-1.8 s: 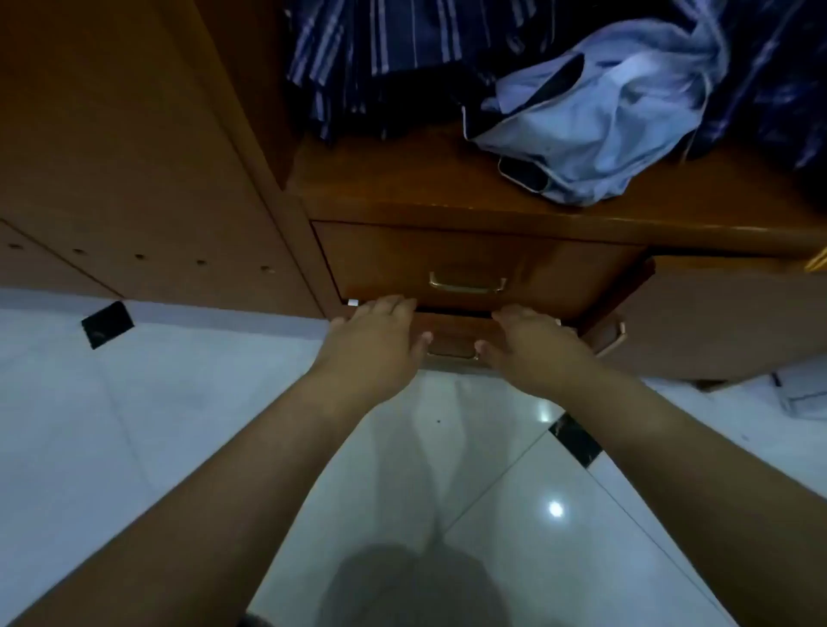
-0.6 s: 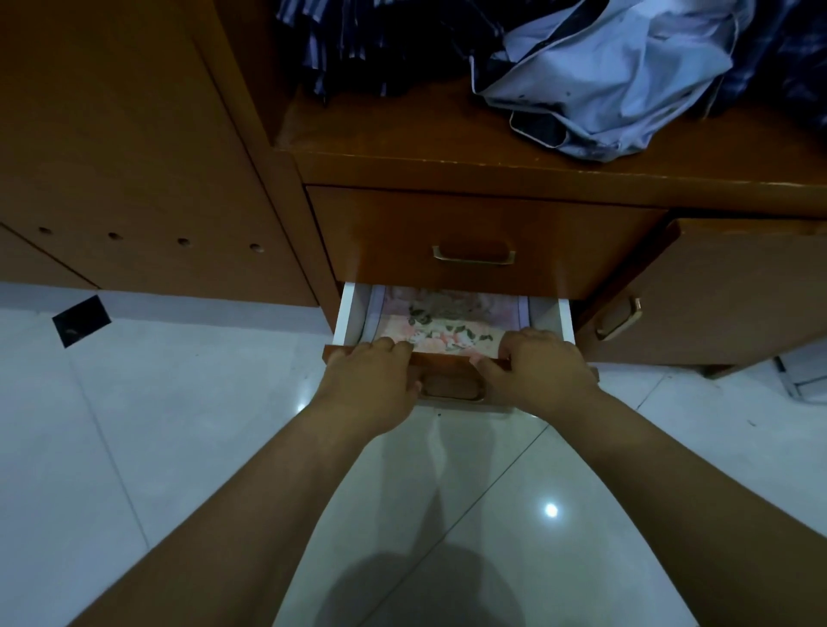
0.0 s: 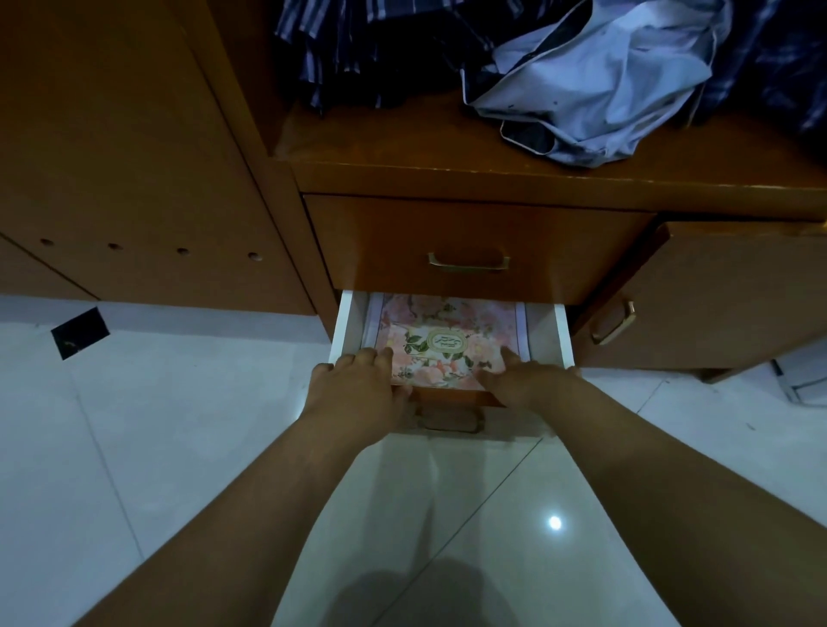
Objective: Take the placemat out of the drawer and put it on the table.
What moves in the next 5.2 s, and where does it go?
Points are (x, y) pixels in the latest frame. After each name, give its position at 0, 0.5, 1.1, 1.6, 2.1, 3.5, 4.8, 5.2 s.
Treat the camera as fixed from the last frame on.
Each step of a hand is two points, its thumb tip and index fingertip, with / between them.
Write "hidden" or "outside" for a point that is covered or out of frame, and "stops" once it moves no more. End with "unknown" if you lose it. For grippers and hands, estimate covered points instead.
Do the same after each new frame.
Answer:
wooden drawer with metal handle: (450, 399) (451, 382) stops
stack of pink floral placemats: (447, 341) (447, 341) (445, 340) (444, 338) (456, 312) (458, 302) (459, 318) (466, 349)
left hand: (408, 378)/(388, 343) (404, 368)/(388, 343) (409, 358)/(395, 337) (408, 360)/(396, 332) (431, 368)/(416, 318) (392, 298)/(393, 288) (385, 311)/(369, 308) (383, 350)/(379, 330)
right hand: (474, 362)/(501, 346) (485, 366)/(500, 363) (511, 368)/(496, 362) (521, 381)/(503, 365) (511, 308)/(514, 295) (525, 291)/(533, 277) (550, 309)/(551, 300) (561, 336)/(545, 330)

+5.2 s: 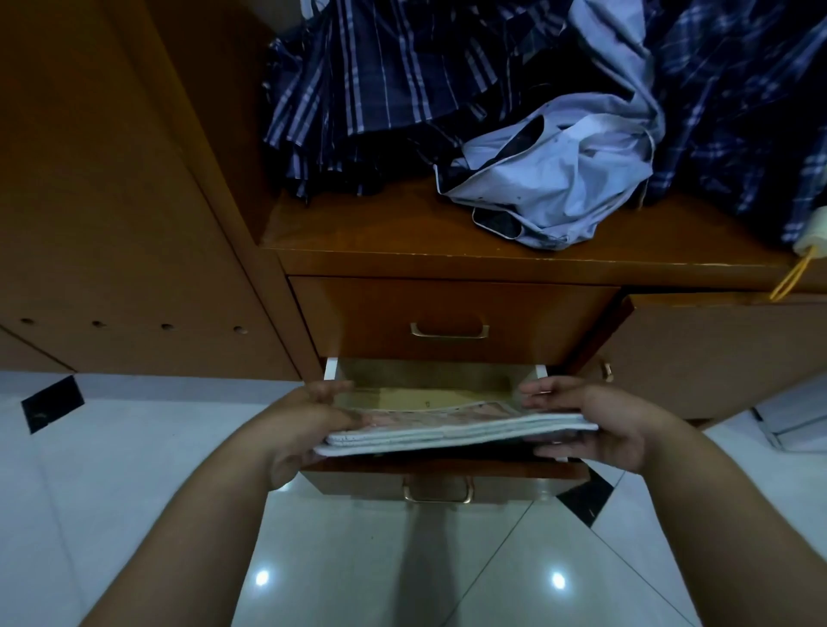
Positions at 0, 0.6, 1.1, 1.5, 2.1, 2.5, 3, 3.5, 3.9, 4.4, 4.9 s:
left hand: (367, 425)/(364, 403) (363, 439)/(393, 383) (357, 416)/(362, 374) (361, 444)/(380, 396) unknown
right hand: (543, 404)/(527, 397) (553, 418)/(527, 383) (576, 419)/(528, 368) (556, 449)/(518, 400) unknown

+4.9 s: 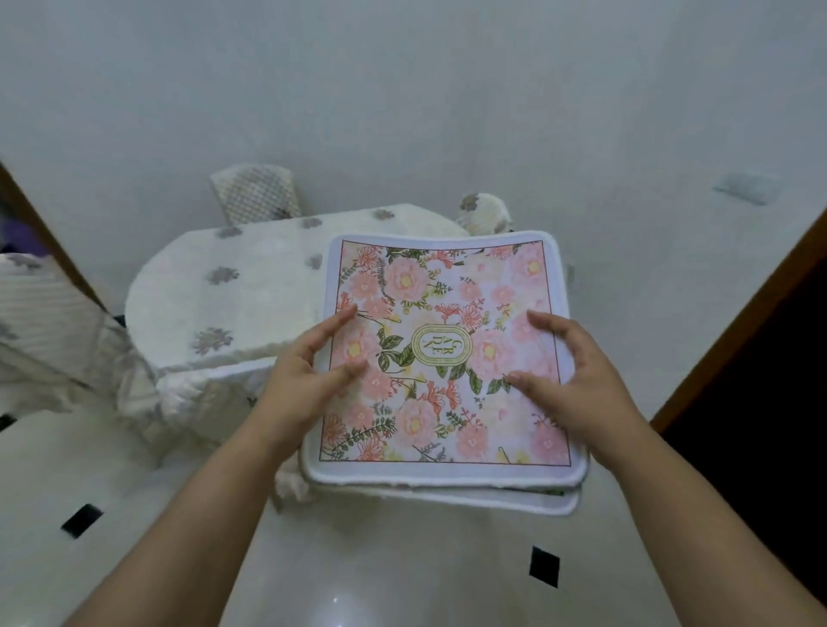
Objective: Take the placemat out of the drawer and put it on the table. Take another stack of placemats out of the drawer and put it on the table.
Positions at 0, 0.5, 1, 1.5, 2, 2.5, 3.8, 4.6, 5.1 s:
stack of pink floral placemats: (443, 359) (345, 313) (324, 281) (314, 252) (316, 248) (332, 260) (328, 267) (337, 266) (337, 266)
left hand: (368, 363)/(356, 307) (263, 292)/(248, 255) (259, 246)/(249, 220) (267, 218)/(254, 198) (276, 223)/(264, 203) (300, 240)/(290, 226) (308, 244)/(289, 238) (318, 217)/(313, 199) (431, 250)/(459, 220)
right hand: (511, 377)/(530, 318) (375, 270)/(374, 248) (344, 234)/(340, 216) (329, 212)/(327, 195) (326, 212)/(328, 196) (345, 230)/(346, 215) (340, 240)/(350, 231) (344, 218)/(373, 203) (457, 268)/(519, 259)

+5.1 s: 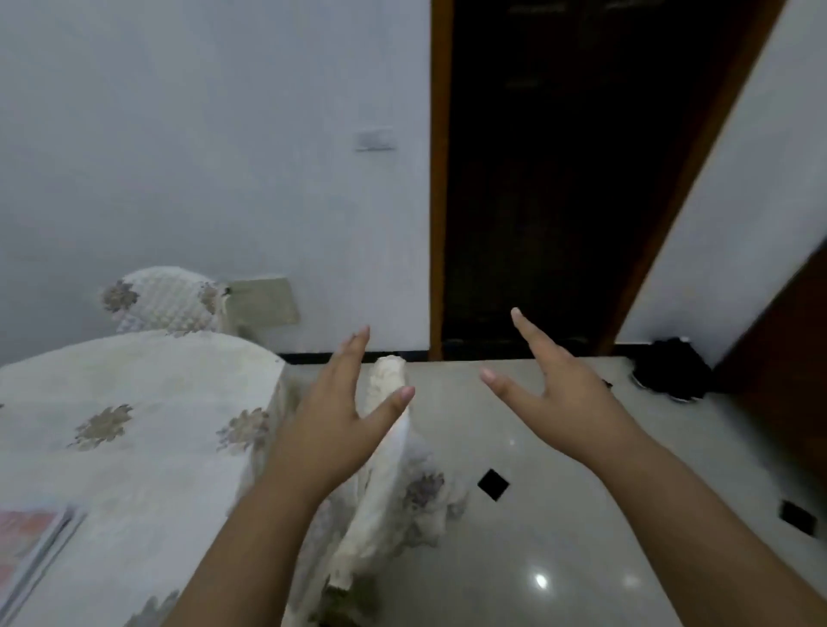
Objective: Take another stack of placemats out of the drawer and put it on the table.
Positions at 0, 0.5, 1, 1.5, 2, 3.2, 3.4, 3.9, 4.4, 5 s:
left hand: (413, 383)/(368, 316) outside outside unknown
right hand: (485, 367)/(519, 298) outside outside unknown

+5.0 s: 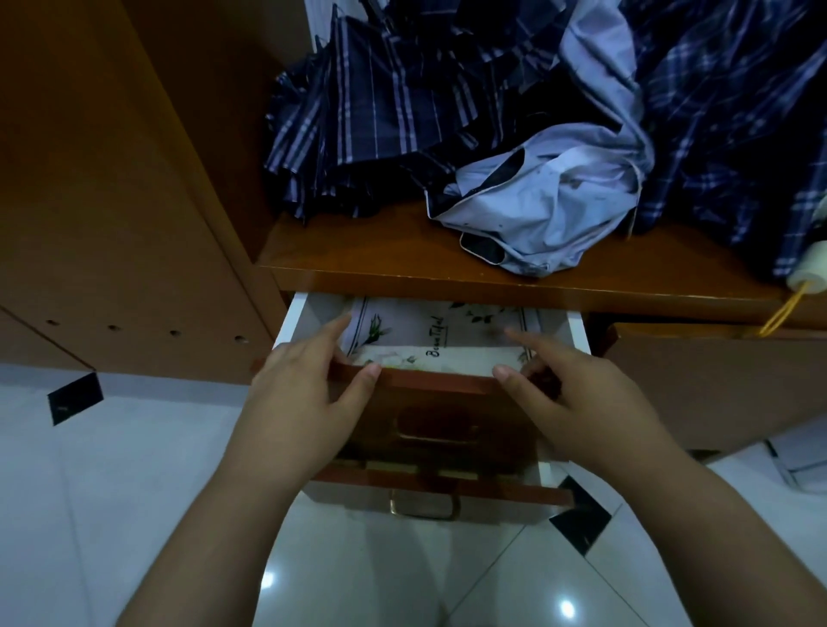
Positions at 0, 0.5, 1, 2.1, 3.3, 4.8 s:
wooden drawer with metal handle: (437, 385) (433, 423) (434, 436) stops
white floral "Beautiful" placemat stack: (437, 336) (437, 336) (430, 355) (432, 356) (457, 301) (454, 371)
left hand: (374, 360)/(348, 305) (365, 350)/(345, 304) (386, 388)/(374, 328) (377, 361)/(376, 321) (346, 316)/(359, 282) (360, 400)/(370, 347)
right hand: (503, 370)/(502, 324) (477, 378)/(491, 335) (462, 377)/(484, 350) (472, 385)/(482, 366) (562, 340)/(544, 327) (544, 417)/(533, 364)

